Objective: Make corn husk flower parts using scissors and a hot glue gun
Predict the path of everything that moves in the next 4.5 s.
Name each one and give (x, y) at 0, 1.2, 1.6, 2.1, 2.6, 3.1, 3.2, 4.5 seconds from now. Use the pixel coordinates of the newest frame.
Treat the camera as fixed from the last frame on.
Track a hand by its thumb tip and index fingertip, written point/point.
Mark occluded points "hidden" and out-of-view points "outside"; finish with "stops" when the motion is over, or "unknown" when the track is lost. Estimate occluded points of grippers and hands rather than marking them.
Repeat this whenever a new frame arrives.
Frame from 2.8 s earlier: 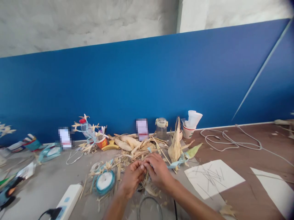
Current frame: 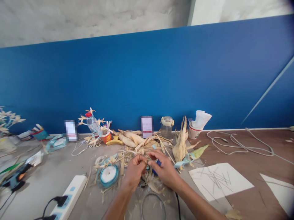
small corn husk flower piece: (147, 161) (137, 150) (137, 149) (137, 149) (136, 151) (136, 152) (136, 152) (137, 149)
black-handled scissors: (143, 180) (140, 175) (140, 174) (155, 163) (148, 166) (147, 168) stops
left hand: (149, 161)/(145, 164) (139, 154)/(139, 156) (137, 153)/(138, 153) (137, 152)/(136, 155) (136, 151)/(135, 155) (137, 152)/(135, 157) (137, 152)/(135, 157) (140, 154)/(140, 156)
right hand: (150, 161)/(147, 156) (144, 172)/(142, 168) (143, 173)/(139, 165) (151, 159)/(147, 152) (147, 170)/(142, 162) (145, 172)/(140, 167) (145, 172)/(140, 168) (150, 169)/(150, 167)

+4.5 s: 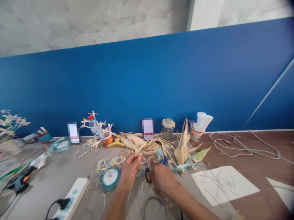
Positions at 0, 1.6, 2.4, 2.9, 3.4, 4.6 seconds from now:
small corn husk flower piece: (139, 152) (134, 153) (144, 156) (145, 157) (143, 157) (146, 159)
left hand: (141, 156)/(142, 159) (135, 155)/(139, 160) (143, 156)/(143, 158) (146, 159)/(144, 160) (144, 159)/(143, 159) (145, 160)/(147, 165)
right hand: (152, 172)/(152, 170) (117, 138)/(118, 136) (148, 156)/(149, 160) (146, 157)/(148, 162) (143, 158)/(146, 164) (151, 153)/(153, 159)

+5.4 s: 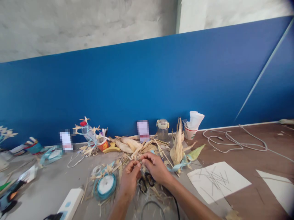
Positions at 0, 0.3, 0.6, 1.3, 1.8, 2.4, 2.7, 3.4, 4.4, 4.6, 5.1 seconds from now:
small corn husk flower piece: (139, 161) (139, 163) (141, 161) (142, 162) (143, 163) (140, 164) (140, 163) (135, 154) stops
blue hot glue gun: (162, 182) (162, 182) (162, 182) (162, 182) (162, 182) (162, 182) (162, 182) (162, 182) (163, 173) (168, 164) (152, 167)
left hand: (141, 162)/(140, 168) (142, 163)/(140, 168) (141, 162)/(142, 170) (143, 164)/(142, 165) (144, 166)/(143, 165) (144, 164)/(142, 168) (142, 163)/(142, 168) (136, 161)/(135, 164) (133, 160)/(131, 161) stops
right hand: (143, 161)/(141, 163) (143, 164)/(141, 167) (146, 159)/(145, 163) (147, 160)/(145, 163) (147, 162)/(144, 164) (145, 165)/(142, 167) (143, 163)/(143, 164) (150, 159)/(149, 158) (171, 183)/(165, 168) (169, 177)/(166, 168) (149, 176)/(149, 173)

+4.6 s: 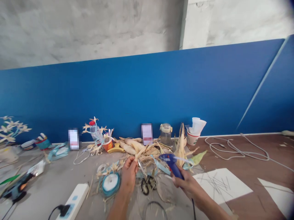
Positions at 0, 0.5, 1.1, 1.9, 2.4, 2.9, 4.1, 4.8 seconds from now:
blue hot glue gun: (171, 164) (157, 166) (154, 171) (154, 170) (154, 170) hidden (156, 167) (159, 166)
right hand: (172, 178)/(169, 170) (153, 175)/(153, 173) (151, 178)/(151, 177) stops

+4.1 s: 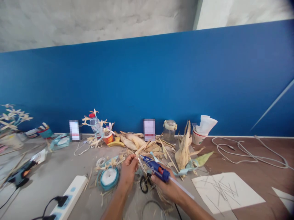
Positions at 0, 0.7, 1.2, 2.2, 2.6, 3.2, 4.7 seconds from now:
small corn husk flower piece: (138, 152) (138, 153) (139, 153) (147, 160) stops
blue hot glue gun: (157, 169) (160, 166) (158, 179) stops
left hand: (138, 156)/(137, 160) (139, 156)/(136, 160) (141, 158)/(139, 162) (148, 162)/(147, 164) stops
right hand: (152, 175)/(152, 174) (162, 169)/(163, 167) (160, 166)/(156, 162) (151, 159)/(149, 163) (151, 161)/(151, 163) (146, 160)/(150, 162) (145, 161)/(147, 162)

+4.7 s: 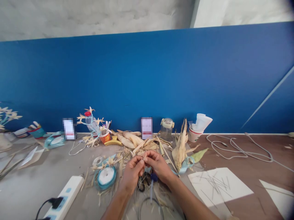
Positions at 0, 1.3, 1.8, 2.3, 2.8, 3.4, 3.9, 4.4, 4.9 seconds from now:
right hand: (143, 159)/(145, 160) (145, 155)/(144, 155) (144, 156)/(147, 160) (143, 157)/(146, 160) (148, 150)/(153, 158) (145, 155)/(149, 160) (147, 152)/(150, 158) stops

